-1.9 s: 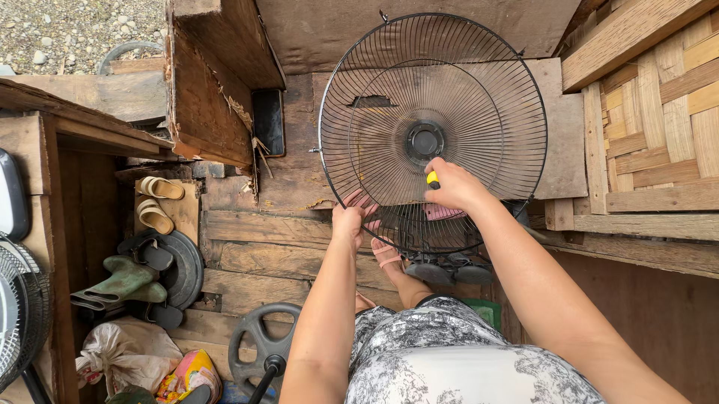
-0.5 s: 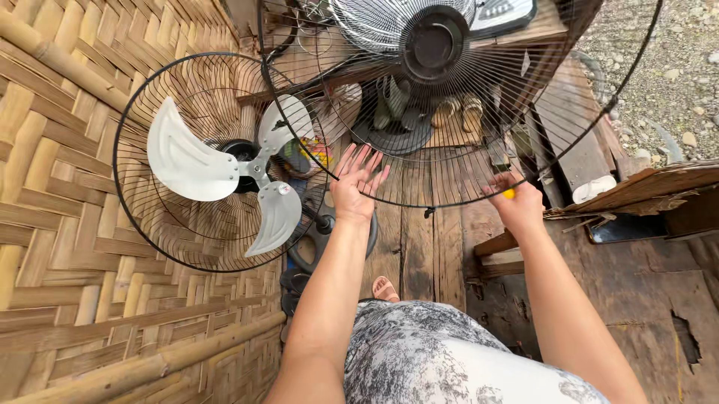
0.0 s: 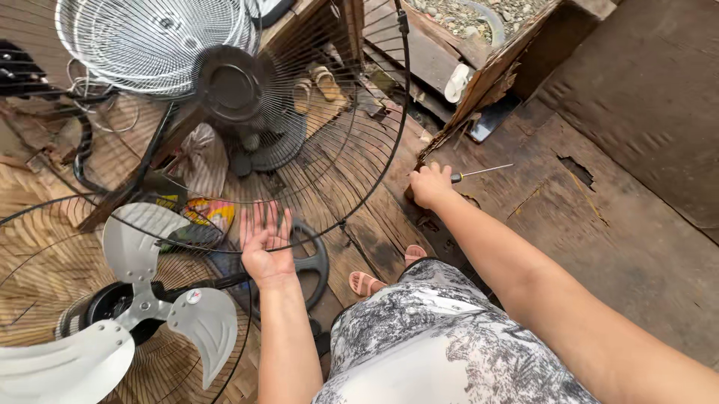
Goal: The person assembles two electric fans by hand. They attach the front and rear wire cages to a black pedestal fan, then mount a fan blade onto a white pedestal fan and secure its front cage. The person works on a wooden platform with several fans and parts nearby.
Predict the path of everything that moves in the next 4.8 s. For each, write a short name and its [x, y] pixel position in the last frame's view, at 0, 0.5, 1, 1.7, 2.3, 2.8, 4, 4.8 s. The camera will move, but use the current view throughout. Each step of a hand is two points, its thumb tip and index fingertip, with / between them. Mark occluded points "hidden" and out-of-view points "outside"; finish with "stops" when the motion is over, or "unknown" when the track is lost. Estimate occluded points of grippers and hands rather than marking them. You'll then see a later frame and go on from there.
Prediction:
black wire front fan cage: [228, 90] [299, 120] [288, 107] [184, 124] [180, 132] [68, 110] [84, 188] [81, 327]
yellow and black screwdriver: [466, 174] [469, 101] [541, 298] [541, 298] [541, 298] hidden hidden hidden
left hand: [267, 233]/[244, 208] [301, 238]/[288, 217] [295, 236]/[278, 214] [254, 253]/[225, 233] [224, 281]/[194, 257] [173, 268]/[136, 254] [140, 295]/[188, 259] outside
right hand: [421, 193]/[417, 183] [448, 169]/[445, 165] [419, 174]/[418, 148] [331, 223]/[332, 231] [309, 219]/[316, 211] [287, 29]/[274, 11] outside outside

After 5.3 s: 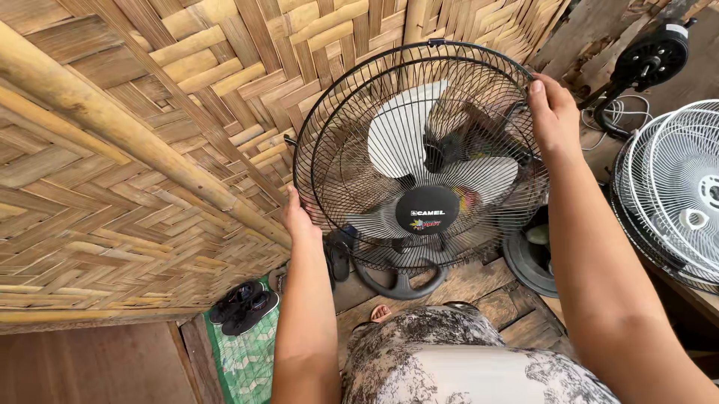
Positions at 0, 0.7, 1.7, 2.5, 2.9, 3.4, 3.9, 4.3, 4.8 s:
black wire front fan cage: [422, 163] [405, 168] [403, 168] [381, 166] [370, 141] [381, 145] [378, 147] [392, 157] [386, 166]
black pedestal fan with silver blades: [427, 159] [411, 162] [409, 157] [397, 142] [383, 121] [403, 116] [399, 119] [393, 145] [362, 165]
left hand: [287, 188]/[301, 190] [285, 182]/[292, 179] [422, 104]/[389, 66] [463, 88]/[456, 74] [453, 63]/[451, 38] [481, 106]/[470, 49] [485, 100]/[477, 58] [358, 124]/[356, 95] [279, 149]/[260, 130]
right hand: [538, 85]/[535, 80] [503, 95]/[505, 88] [499, 104]/[506, 89] [491, 177]/[484, 171] [450, 206]/[445, 199] [495, 125]/[492, 112] [490, 129]/[493, 110] [505, 150]/[505, 136] [343, 133]/[333, 104]

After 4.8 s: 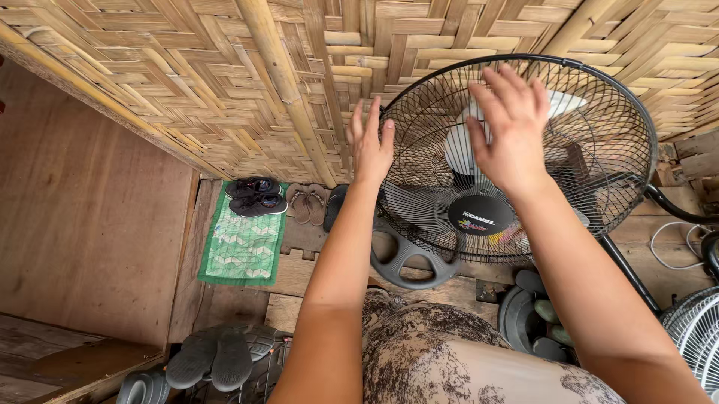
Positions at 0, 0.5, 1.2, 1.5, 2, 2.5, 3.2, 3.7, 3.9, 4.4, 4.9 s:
black wire front fan cage: [506, 168] [501, 177] [473, 169] [464, 160] [462, 168] [470, 154] [467, 180] [463, 189] [446, 180] [436, 173] [442, 146]
black pedestal fan with silver blades: [494, 163] [486, 171] [487, 157] [482, 137] [480, 140] [486, 139] [473, 174] [468, 184] [457, 167] [451, 162] [453, 140]
left hand: [391, 121]/[378, 97] [407, 129]/[380, 109] [484, 94]/[476, 60] [611, 128]/[611, 87] [605, 97]/[601, 95] [578, 51]/[573, 50] [331, 117]/[340, 127] [330, 128]/[336, 141] [315, 142]/[339, 147] [307, 139]/[335, 146] [290, 150]/[303, 143]
right hand: [474, 122]/[477, 88] [438, 123]/[454, 86] [627, 177]/[625, 163] [613, 170]/[613, 156] [610, 164]/[607, 158] [615, 157]/[607, 151] [620, 196]/[599, 185] [588, 203]/[567, 187] [597, 178]/[571, 173] [595, 153]/[563, 155] [602, 188]/[566, 180]

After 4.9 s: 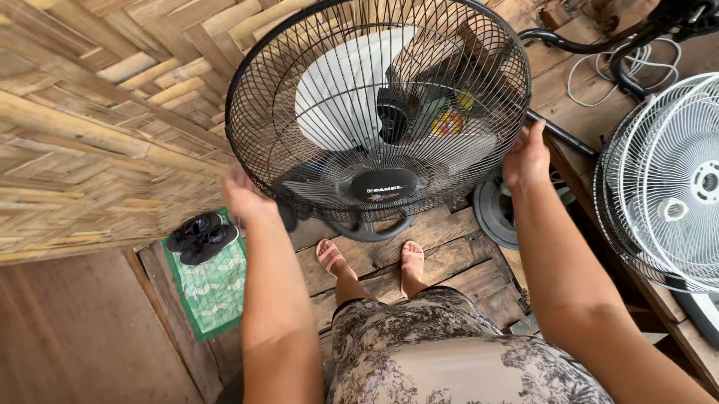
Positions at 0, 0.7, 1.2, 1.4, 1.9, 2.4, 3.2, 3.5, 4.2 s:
black wire front fan cage: [380, 121] [358, 102] [339, 115] [338, 112] [358, 118] [367, 121] [359, 112] [353, 111] [364, 118]
black pedestal fan with silver blades: [389, 112] [371, 90] [350, 99] [350, 95] [374, 102] [382, 108] [382, 101] [372, 96] [367, 97]
left hand: [224, 168]/[237, 156] [395, 218]/[395, 221] [474, 41]/[466, 38] [480, 38]/[474, 34] [524, 45]/[512, 36] [526, 70]/[522, 53] [524, 80]/[521, 65] [442, 193]/[447, 186] [356, 220]/[356, 215]
right hand: [541, 122]/[507, 121] [445, 170]/[422, 177] [453, 176]/[430, 185] [453, 183]/[433, 179] [461, 176]/[443, 164] [459, 182]/[445, 173] [476, 174]/[446, 165] [505, 165]/[470, 160] [469, 178]/[439, 193]

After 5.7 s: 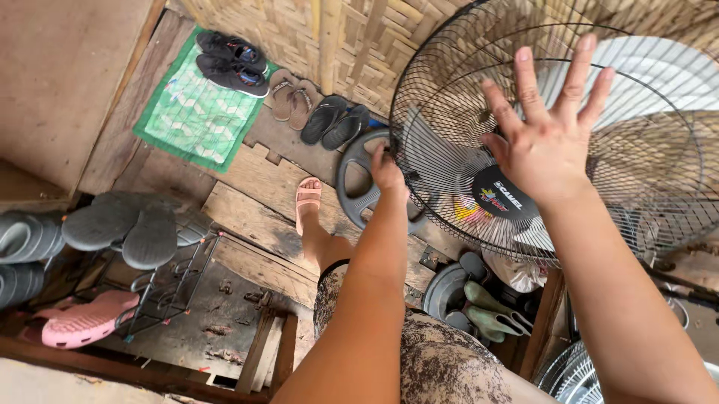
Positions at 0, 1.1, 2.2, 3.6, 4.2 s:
black wire front fan cage: [545, 146] [566, 142] [506, 89] [455, 102] [455, 102]
black pedestal fan with silver blades: [550, 151] [569, 149] [522, 81] [492, 80] [492, 80]
left hand: [390, 155]/[388, 144] [397, 145]/[405, 149] [355, 19]/[355, 23] [624, 296]/[643, 288] [653, 327]/[654, 318]
right hand: [481, 145]/[489, 93] [450, 192]/[428, 167] [696, 90]/[674, 102] [666, 274]/[665, 269] [684, 339]/[674, 332]

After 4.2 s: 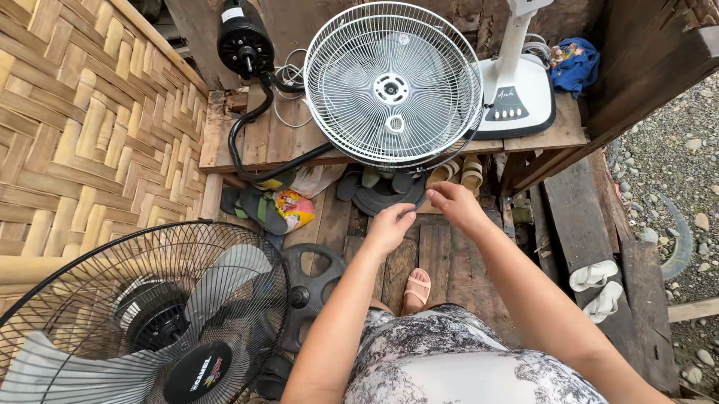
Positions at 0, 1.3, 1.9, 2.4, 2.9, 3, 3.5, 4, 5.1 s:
white wire rear fan cage: [391, 86] [388, 56] [336, 0] outside outside outside outside outside outside
white plastic lock nut: [395, 123] [391, 97] [477, 33] [523, 30] [588, 18] [600, 16] [545, 46] [588, 97] [566, 100]
left hand: [414, 215]/[412, 205] [343, 137]/[338, 131] [348, 128]/[328, 118] [439, 73]/[426, 57] outside outside [431, 20]/outside outside outside
right hand: [429, 194]/[430, 190] [390, 127]/[381, 104] [458, 47]/[472, 41] [486, 52]/[504, 35] [575, 48]/[579, 27] [590, 45]/[591, 25] [568, 56]/[566, 53] [614, 79]/[598, 91] [563, 88]/[560, 96]

